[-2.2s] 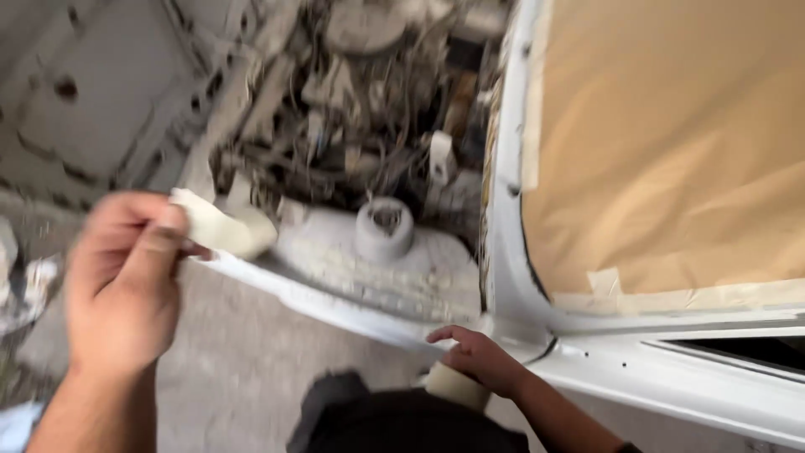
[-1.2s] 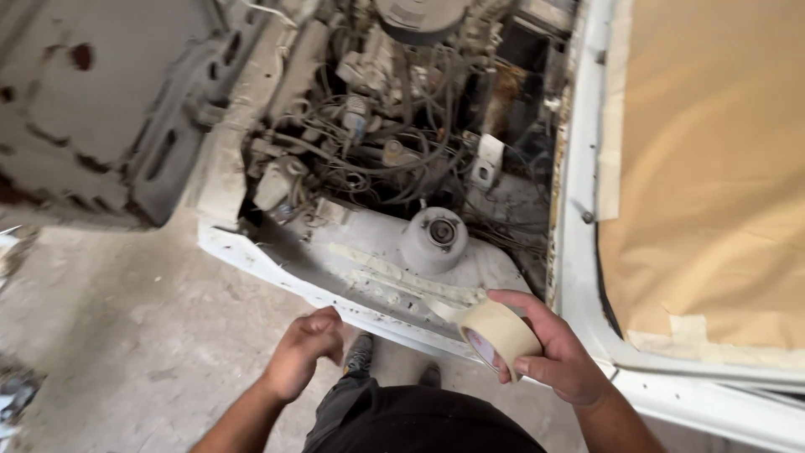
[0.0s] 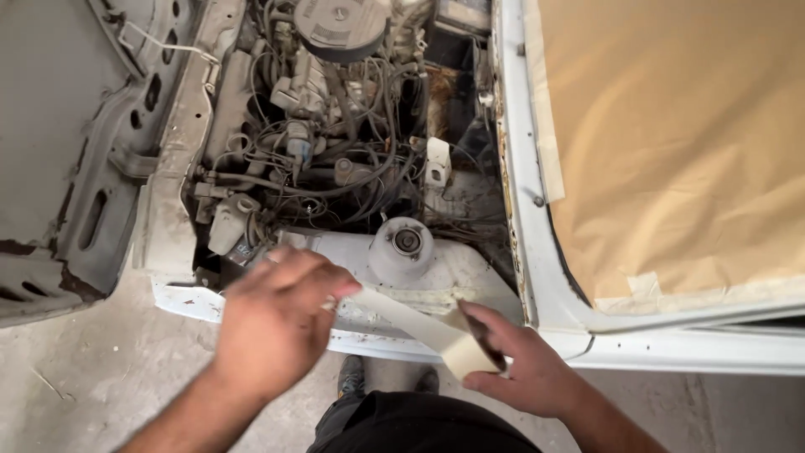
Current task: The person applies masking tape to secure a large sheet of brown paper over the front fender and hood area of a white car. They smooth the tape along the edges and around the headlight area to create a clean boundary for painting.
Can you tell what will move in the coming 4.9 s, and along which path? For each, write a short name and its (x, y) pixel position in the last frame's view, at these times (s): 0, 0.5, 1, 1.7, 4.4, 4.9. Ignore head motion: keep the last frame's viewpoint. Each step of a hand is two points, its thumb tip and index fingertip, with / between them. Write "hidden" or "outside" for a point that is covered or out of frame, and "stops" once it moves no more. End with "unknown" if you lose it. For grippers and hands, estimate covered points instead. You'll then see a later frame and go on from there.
roll of masking tape: (475, 346) (464, 320) (460, 304) (432, 260) stops
strip of masking tape: (396, 315) (364, 314) (347, 339) (309, 396) (661, 320) (614, 217)
left hand: (336, 299)/(346, 291) (262, 309)/(274, 300) unknown
right hand: (467, 369)/(464, 298) (445, 327)/(450, 302) (460, 292)/(456, 298) (394, 375)/(360, 310) (659, 320)/(650, 268) (610, 216)/(607, 172)

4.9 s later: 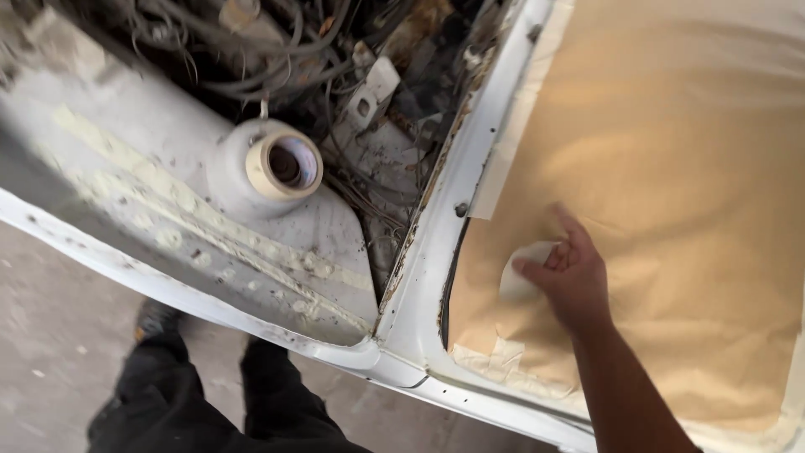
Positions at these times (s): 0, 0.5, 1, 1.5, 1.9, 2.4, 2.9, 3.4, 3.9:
strip of masking tape: (525, 269) (498, 267) (489, 273) (478, 240) (479, 238) (479, 237) (477, 238) (468, 238) (468, 236)
right hand: (523, 266)/(554, 223) (505, 253)/(505, 246) (502, 256)/(501, 253) (485, 218)/(491, 218) (489, 217)/(494, 217) (489, 216)/(494, 216) (485, 216)/(499, 215) (483, 227)/(473, 224) (483, 261)/(467, 252)

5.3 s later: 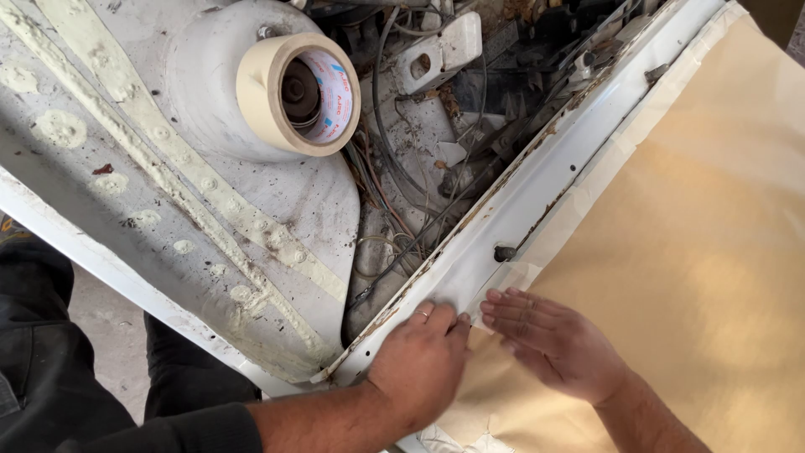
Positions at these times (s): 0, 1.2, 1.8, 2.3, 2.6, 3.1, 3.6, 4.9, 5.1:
strip of masking tape: (498, 289) (495, 303) (493, 309) (502, 291) (499, 286) (481, 320) (479, 318) (498, 303) (498, 303)
left hand: (466, 353)/(464, 320) (484, 324)/(466, 316) (462, 321)/(465, 318) (494, 301)/(491, 290) (490, 287)/(488, 279) (465, 333)/(465, 329) (465, 328)/(455, 327) (459, 414)/(470, 382) (379, 380)/(394, 358)
right hand: (506, 343)/(489, 317) (522, 287)/(491, 279) (514, 306)/(511, 293) (517, 296)/(510, 280) (520, 292)/(506, 273) (499, 322)/(483, 317) (497, 322)/(481, 319) (516, 349)/(511, 304) (502, 391)/(488, 346)

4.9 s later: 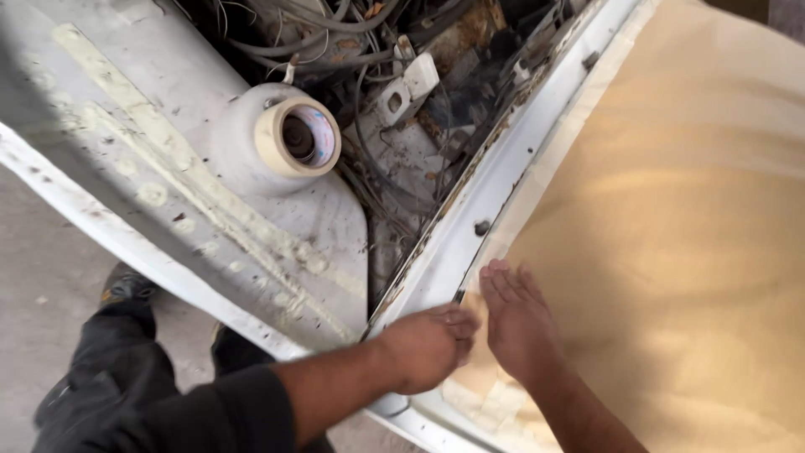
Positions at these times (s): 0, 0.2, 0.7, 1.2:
roll of masking tape: (298, 137) (298, 137) (332, 136) outside
left hand: (452, 364)/(461, 340) (375, 338)/(384, 322) (334, 193)/(331, 143) (284, 425)/(309, 369)
right hand: (495, 309)/(486, 274) (485, 342)/(469, 309) (387, 364)/(397, 340) outside

